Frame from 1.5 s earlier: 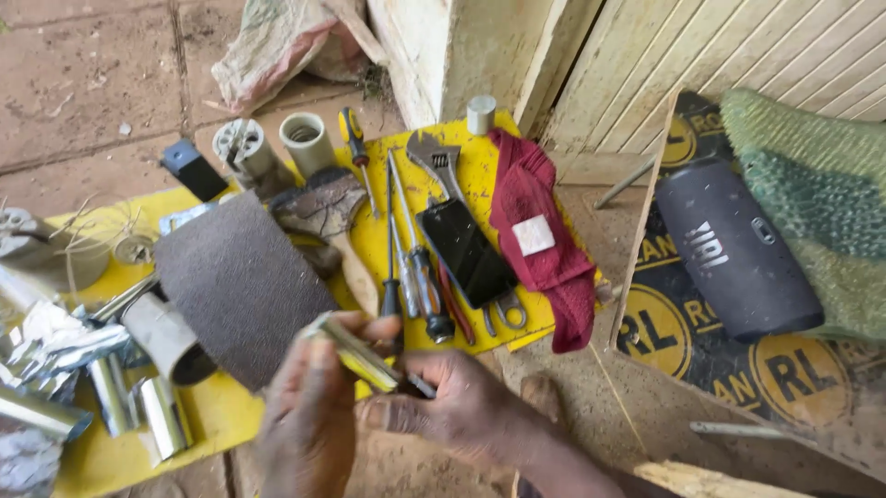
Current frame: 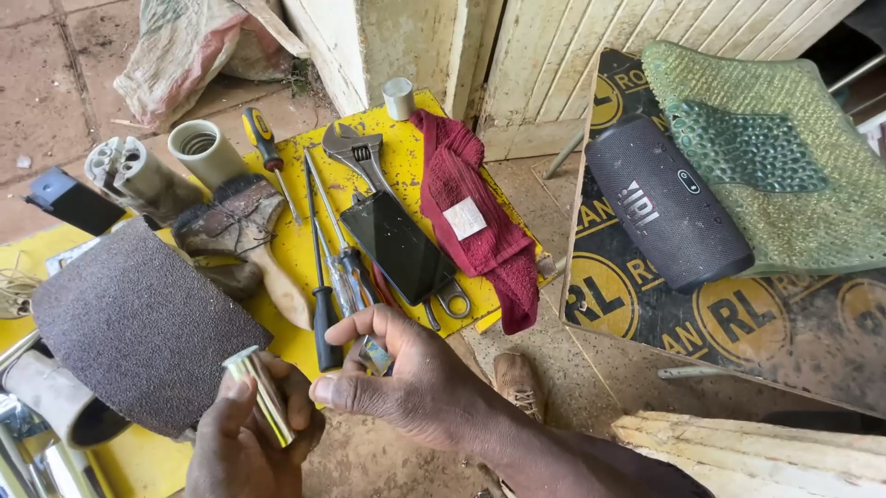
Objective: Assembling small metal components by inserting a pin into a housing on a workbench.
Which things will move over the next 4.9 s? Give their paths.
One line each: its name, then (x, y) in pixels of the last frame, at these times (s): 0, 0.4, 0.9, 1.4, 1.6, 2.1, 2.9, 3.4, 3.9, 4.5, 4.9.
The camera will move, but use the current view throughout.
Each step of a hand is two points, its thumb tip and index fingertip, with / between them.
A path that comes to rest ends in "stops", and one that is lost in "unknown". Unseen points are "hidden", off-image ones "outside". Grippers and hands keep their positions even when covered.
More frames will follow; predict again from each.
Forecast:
shiny metal cylinder: (263, 396) (252, 397) (300, 394) (362, 347) (348, 369) (362, 333) (360, 323) (367, 325) (374, 314) (342, 356) (308, 370)
small blade with blue wrapping: (374, 357) (430, 332) (392, 345) (417, 351) hidden hidden hidden (423, 341) (415, 336) (404, 329) (397, 325)
thin foil strip: hidden hidden hidden hidden hidden hidden hidden hidden outside (163, 384) (163, 384)
left hand: (248, 387)/(282, 370) (251, 425)/(270, 377) (273, 363)/(323, 317) (294, 386)/(309, 342) (265, 406)/(293, 367) (337, 409)/(359, 383) (10, 484)/outside (317, 402)/(323, 368) outside (237, 399)/(245, 358) (329, 388)/(336, 346)
right hand: (320, 387)/(330, 346) (367, 341)/(384, 346) (345, 360)/(334, 335) (381, 304)/(377, 318) (359, 319)/(350, 333) (385, 294)/(386, 309) (385, 289)/(378, 298) (389, 284)/(365, 301) (398, 279)/(381, 301) (363, 317)/(355, 328) (349, 339)/(356, 324)

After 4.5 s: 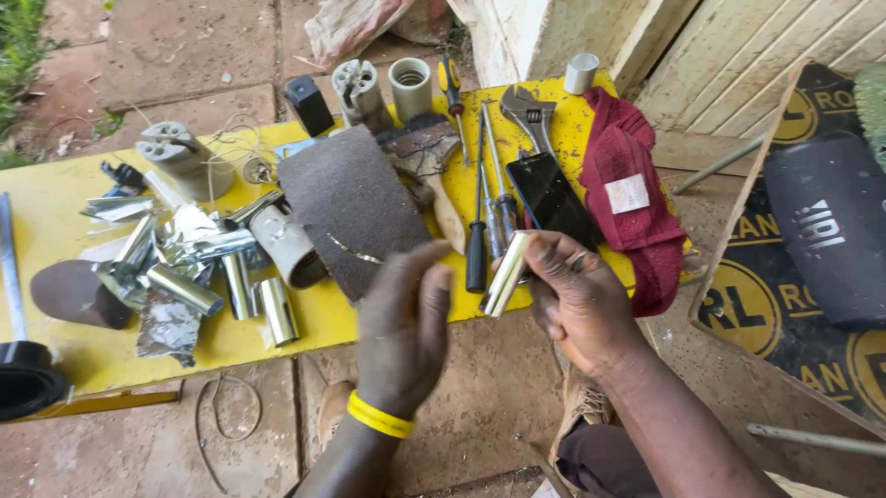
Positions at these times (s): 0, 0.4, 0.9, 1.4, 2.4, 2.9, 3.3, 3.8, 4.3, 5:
shiny metal cylinder: (507, 274) (479, 276) (473, 292) (461, 290) (450, 294) (436, 298) (445, 311) (457, 302) (456, 309) (470, 322)
small blade with blue wrapping: (563, 269) (558, 263) (556, 267) (555, 274) (541, 281) (521, 259) (502, 259) (490, 269) (502, 309) (505, 315)
left hand: (446, 272)/(448, 246) (495, 294)/(503, 265) (452, 260)/(509, 272) (457, 269)/(489, 243) (435, 258)/(476, 261) (430, 252)/(437, 265) (416, 280)/(456, 273) (433, 269)/(479, 255) (446, 288)/(464, 280) (447, 278)/(483, 280)
right hand: (538, 245)/(521, 255) (518, 261)/(515, 255) (518, 270)/(514, 264) (508, 270)/(515, 281) (483, 288)/(488, 285) (492, 259)/(495, 259) (493, 265)/(487, 263) (494, 276)/(489, 275) (488, 282)/(489, 282) (491, 282)/(499, 289)

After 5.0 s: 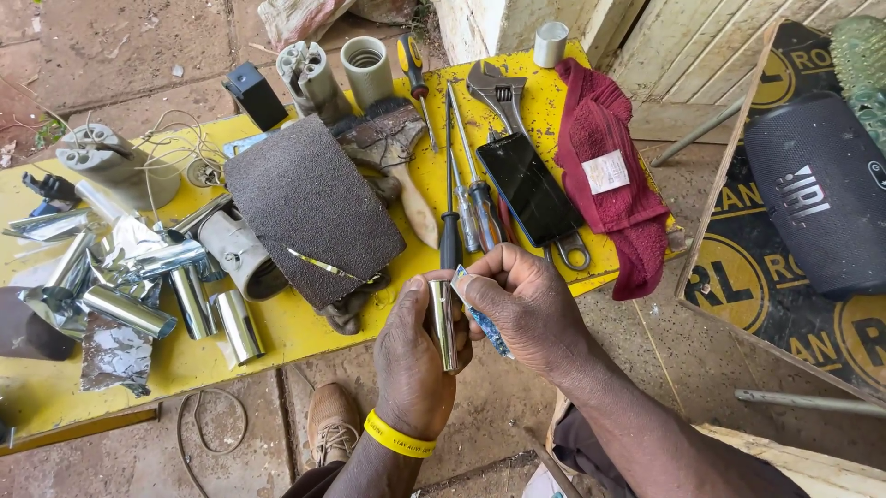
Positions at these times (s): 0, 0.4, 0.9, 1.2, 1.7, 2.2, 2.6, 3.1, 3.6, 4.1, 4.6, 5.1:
shiny metal cylinder: (443, 325) (443, 327) (445, 325) (444, 325) (438, 326) (434, 327) (426, 324) (420, 322) (403, 316) (407, 325) (386, 292) (381, 307)
small blade with blue wrapping: (480, 314) (476, 315) (467, 323) (467, 322) (466, 326) (465, 334) (462, 347) (459, 360) (446, 363) (463, 383) (474, 332) (445, 322)
left hand: (415, 280)/(454, 279) (414, 282)/(450, 282) (411, 288)/(444, 290) (411, 284)/(439, 288) (407, 284)/(435, 285) (403, 284)/(431, 284) (391, 281)/(421, 283) (379, 284)/(410, 279) (360, 285)/(394, 274) (363, 298)/(394, 285) (332, 266)/(362, 246) (334, 262)/(387, 250)
right hand: (462, 280)/(472, 287) (460, 280)/(467, 286) (451, 282)/(458, 286) (449, 284)/(456, 289) (447, 289)/(455, 292) (442, 296)/(454, 301) (435, 307)/(447, 311) (432, 320)/(442, 326) (429, 344)/(444, 344) (438, 363)/(452, 356) (459, 306)/(452, 308) (442, 328)/(430, 341)

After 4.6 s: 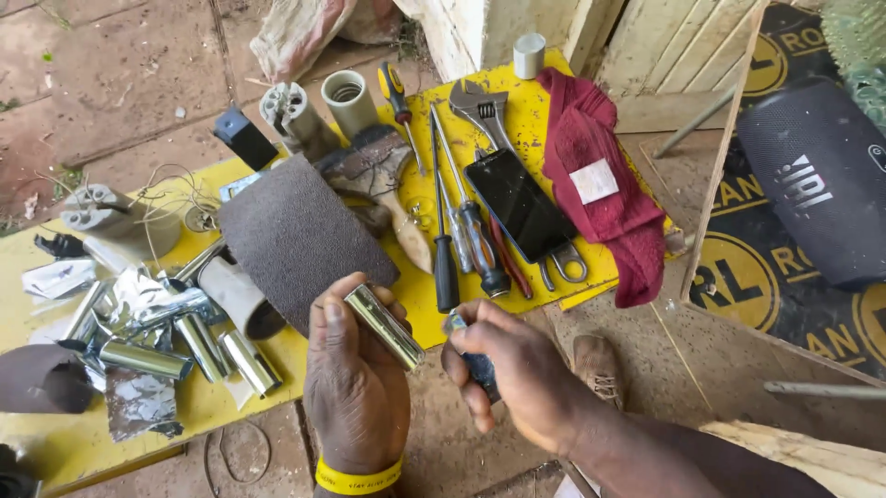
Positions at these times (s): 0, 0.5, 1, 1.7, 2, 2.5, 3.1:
shiny metal cylinder: (383, 326) (381, 341) (423, 354) (442, 357) (443, 357) (435, 354) (417, 346)
small blade with blue wrapping: (475, 360) (446, 351) (453, 356) (471, 358) (471, 363) (467, 376) (468, 401)
left hand: (328, 307)/(357, 282) (331, 301)/(382, 284) (383, 306)/(427, 304) (403, 308)/(449, 311) (406, 310)/(444, 311) (394, 308)/(431, 312) (368, 308)/(408, 304)
right hand: (457, 334)/(451, 336) (443, 357)/(432, 371) (442, 331)/(432, 323) (456, 320)/(463, 327) (454, 325)/(462, 330) (445, 340)/(455, 345) (445, 367)/(453, 373)

